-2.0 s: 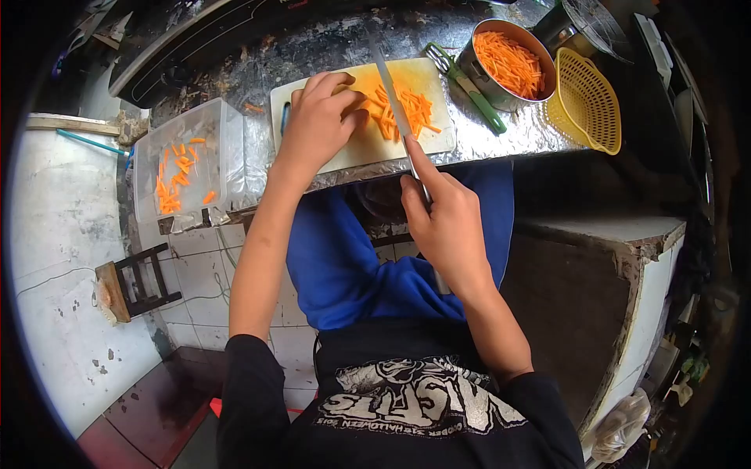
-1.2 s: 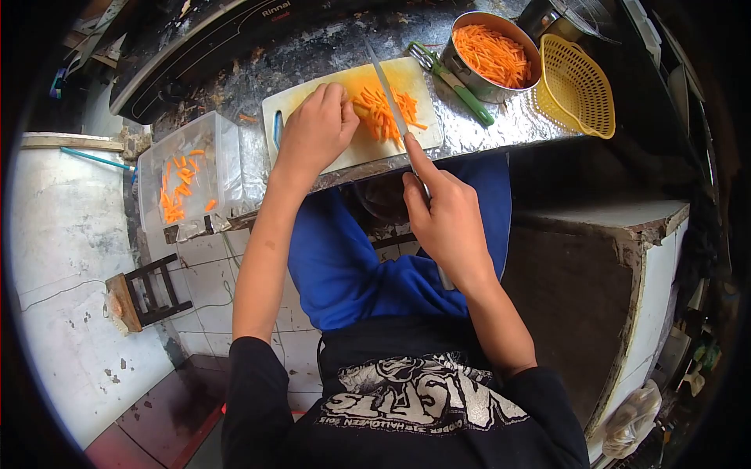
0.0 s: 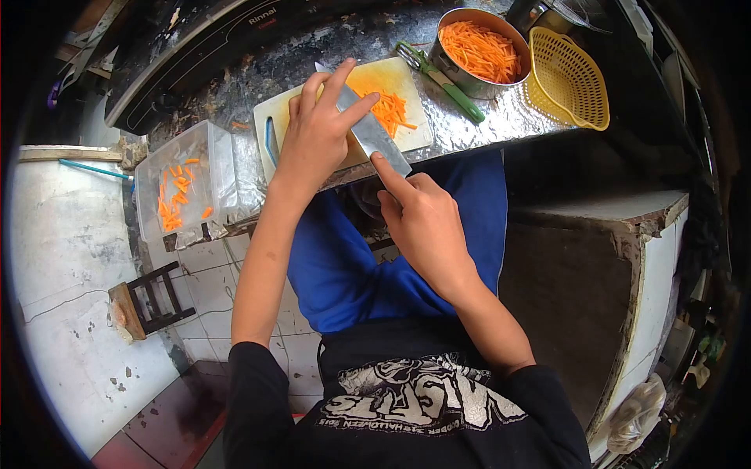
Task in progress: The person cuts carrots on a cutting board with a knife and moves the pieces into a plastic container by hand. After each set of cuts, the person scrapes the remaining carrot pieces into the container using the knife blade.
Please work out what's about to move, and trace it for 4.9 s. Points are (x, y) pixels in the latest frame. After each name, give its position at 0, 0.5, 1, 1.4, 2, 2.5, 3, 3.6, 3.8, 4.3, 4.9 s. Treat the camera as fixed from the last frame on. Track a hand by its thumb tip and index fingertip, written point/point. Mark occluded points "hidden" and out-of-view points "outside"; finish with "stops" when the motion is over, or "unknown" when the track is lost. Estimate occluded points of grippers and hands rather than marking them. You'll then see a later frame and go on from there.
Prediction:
large steel kitchen knife: (386, 152) (393, 145) (369, 208) (396, 187) (352, 180) (337, 176) (330, 171) (322, 153) (340, 151) (378, 158) (377, 168)
small carrot piece: hidden (309, 123) (303, 126) (306, 127) (310, 129) (314, 131) (316, 133) (329, 131) (334, 130) (348, 128) hidden
left hand: (338, 121)/(373, 98) (296, 112)/(302, 82) (297, 131)/(293, 127) (317, 139)/(315, 129) (309, 140)/(304, 128) (310, 144)/(302, 129) (304, 149)/(301, 139) (310, 146)/(304, 136) (316, 143)/(311, 133) (321, 128)/(339, 103) (333, 137)/(364, 111)
right hand: (386, 198)/(377, 157) (392, 189)/(397, 139) (379, 236)/(379, 192) (406, 212)/(401, 171) (357, 218)/(359, 161) (351, 218)/(343, 160) (335, 221)/(337, 162) (323, 181)/(329, 126) (343, 187)/(349, 130) (372, 203)/(373, 153) (371, 202)/(363, 159)

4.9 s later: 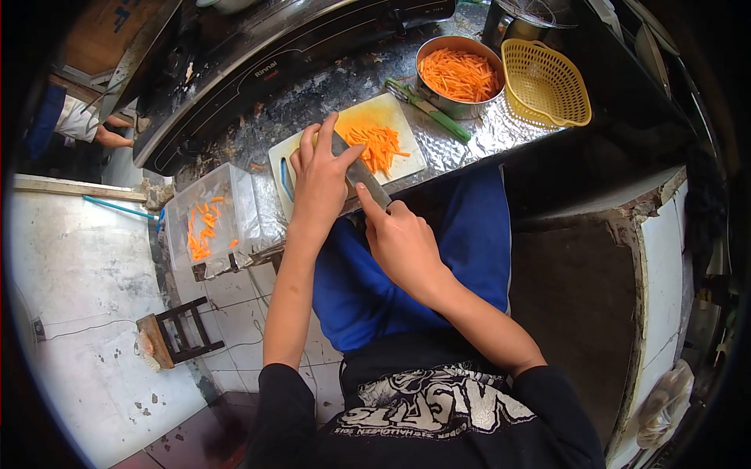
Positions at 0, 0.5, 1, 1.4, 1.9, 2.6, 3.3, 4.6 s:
large steel kitchen knife: (375, 193) (349, 205) (340, 206) (345, 199) (365, 192) (348, 199) (339, 194) (328, 172)
small carrot piece: hidden hidden (205, 205) hidden hidden hidden (330, 169) (329, 170)
left hand: (337, 171)/(360, 146) (209, 198)/(202, 174) (207, 211)/(200, 199) (199, 209)/(199, 204) (311, 169)/(309, 154) (325, 179)/(320, 165) stops
right hand: (374, 224)/(363, 187) (354, 224)/(348, 188) (347, 228)/(340, 191) (353, 223)/(348, 186) (371, 216)/(369, 180) (358, 229)/(358, 181) (349, 238)/(348, 185) (332, 200)/(333, 152)

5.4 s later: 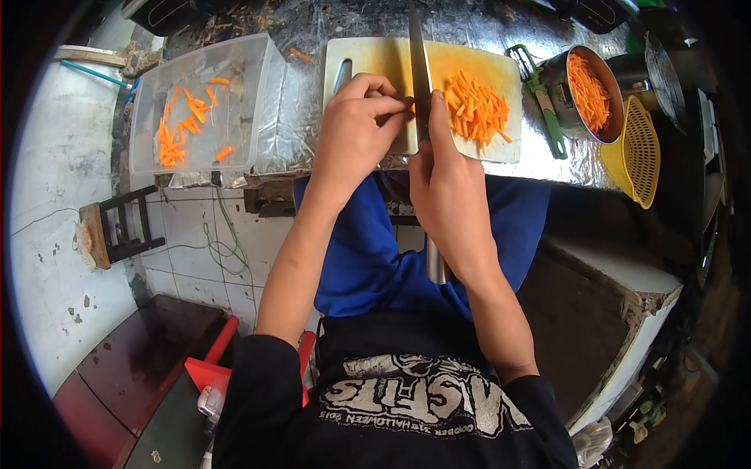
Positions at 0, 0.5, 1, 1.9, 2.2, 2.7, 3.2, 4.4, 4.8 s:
large steel kitchen knife: (424, 123) (424, 90) (448, 129) (444, 138) (442, 143) (451, 140) (464, 149) (439, 132) (456, 140)
small carrot piece: (412, 108) (418, 106) (423, 105) (427, 108) (427, 114) (429, 114) (440, 113) hidden hidden
left hand: (401, 117)/(402, 101) (402, 114)/(404, 103) (418, 119)/(417, 105) (415, 119)/(419, 104) (412, 122)/(414, 109) (418, 117)/(415, 105) (419, 110)/(425, 90) (411, 125)/(460, 108) (200, 102)/(190, 82)
right hand: (418, 159)/(443, 99) (421, 120)/(440, 70) (445, 162)/(467, 103) (443, 176)/(458, 116) (439, 182)/(454, 122) (444, 177)/(468, 121) (452, 178)/(471, 127) (432, 183)/(433, 134) (468, 172)/(465, 119)

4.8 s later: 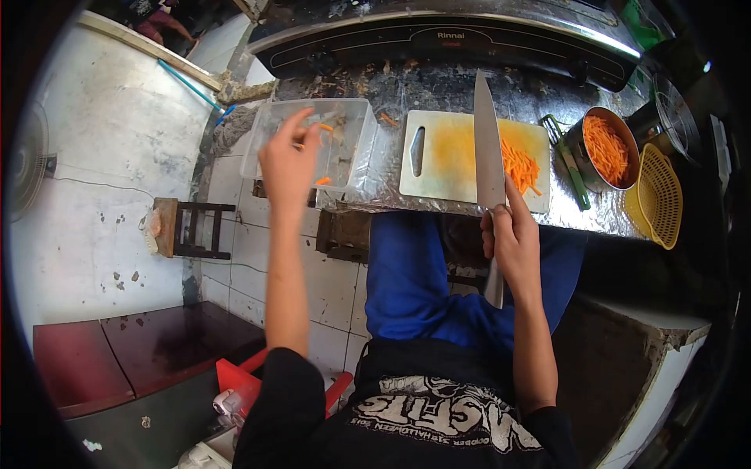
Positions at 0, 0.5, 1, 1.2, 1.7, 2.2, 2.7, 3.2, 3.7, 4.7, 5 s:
large steel kitchen knife: (492, 188) (502, 195) (509, 197) (518, 202) (490, 197) (502, 200) (505, 202) (495, 205) (479, 190) (476, 182) (475, 190)
small carrot piece: hidden (294, 125) (474, 159) (466, 166) (469, 174) (470, 170) (465, 169) (459, 168) (465, 169) stops
left hand: (320, 136)/(312, 120) (303, 128)/(297, 120) (468, 168)/(472, 159) (468, 192)/(472, 174) (462, 179)/(458, 158) (454, 172)/(461, 163) (444, 164)/(444, 156) (448, 169)/(446, 161) (457, 178)/(461, 159) stops
right hand: (499, 210)/(500, 173) (512, 220)/(512, 179) (515, 221)/(518, 185) (523, 223)/(527, 188) (486, 228)/(503, 181) (503, 224)/(516, 181) (506, 224)/(518, 183) (495, 228)/(510, 189) (473, 211)/(494, 172) (472, 203)/(490, 164) (468, 215)/(491, 175)

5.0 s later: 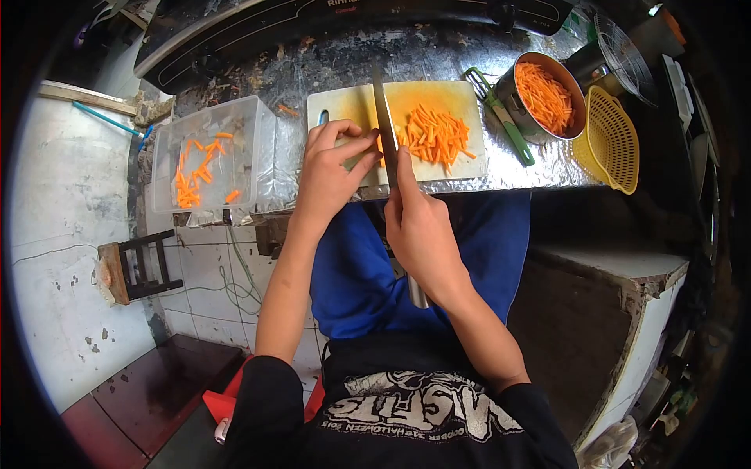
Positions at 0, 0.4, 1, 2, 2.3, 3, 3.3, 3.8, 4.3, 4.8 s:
large steel kitchen knife: (393, 171) (393, 184) (395, 153) (404, 143) (392, 178) (388, 181) (384, 158) (402, 170) (409, 168) (408, 187)
left hand: (371, 158)/(373, 135) (370, 158)/(372, 138) (375, 157)/(375, 138) (375, 157)/(378, 138) (372, 158)/(373, 142) (370, 155)/(371, 146) (369, 157)/(371, 144) (387, 152)/(385, 145) (382, 152)/(413, 125) (204, 144)/(198, 143)
right hand: (391, 202)/(409, 150) (387, 224)/(408, 169) (390, 182)/(413, 133) (403, 159)/(421, 114) (390, 209)/(409, 159) (386, 221)/(401, 171) (381, 188)/(398, 137) (400, 199)/(410, 156) (402, 207)/(395, 166) (416, 216)/(417, 165)

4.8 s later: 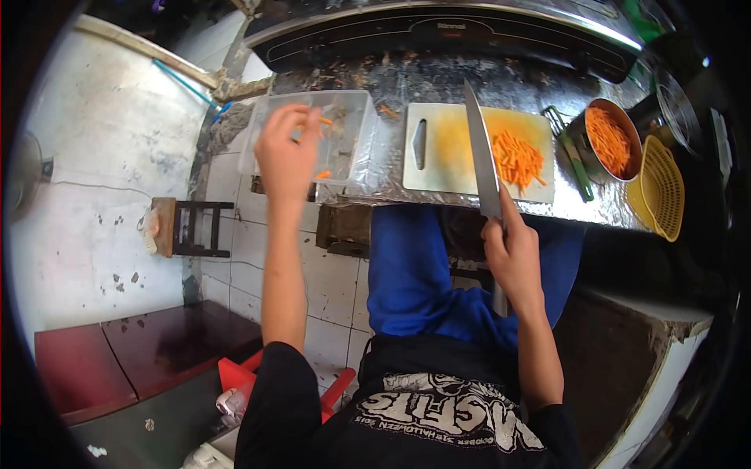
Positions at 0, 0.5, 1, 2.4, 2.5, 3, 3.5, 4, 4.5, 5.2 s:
large steel kitchen knife: (489, 197) (487, 200) (507, 202) (473, 195) (471, 195) (474, 175) (468, 182) (486, 168) (471, 186) (503, 188)
small carrot piece: hidden hidden (399, 107) (464, 160) (463, 160) (463, 162) (461, 163) (464, 162) (474, 161) (490, 160)
left hand: (318, 118)/(311, 116) (297, 129)/(297, 117) (397, 110)/(403, 97) (456, 171)/(455, 162) (455, 172)/(455, 163) (456, 171)/(456, 161) (451, 172)/(453, 164) (457, 171)/(460, 160) (454, 170)/(453, 165) (474, 160)/(480, 147)
right hand: (492, 222)/(500, 180) (493, 230)/(495, 188) (509, 232)/(515, 193) (466, 227)/(486, 183) (464, 229)/(485, 185) (468, 205)/(489, 161) (461, 211)/(482, 167) (484, 190)/(496, 149) (465, 211)/(483, 168) (493, 208)/(509, 168)

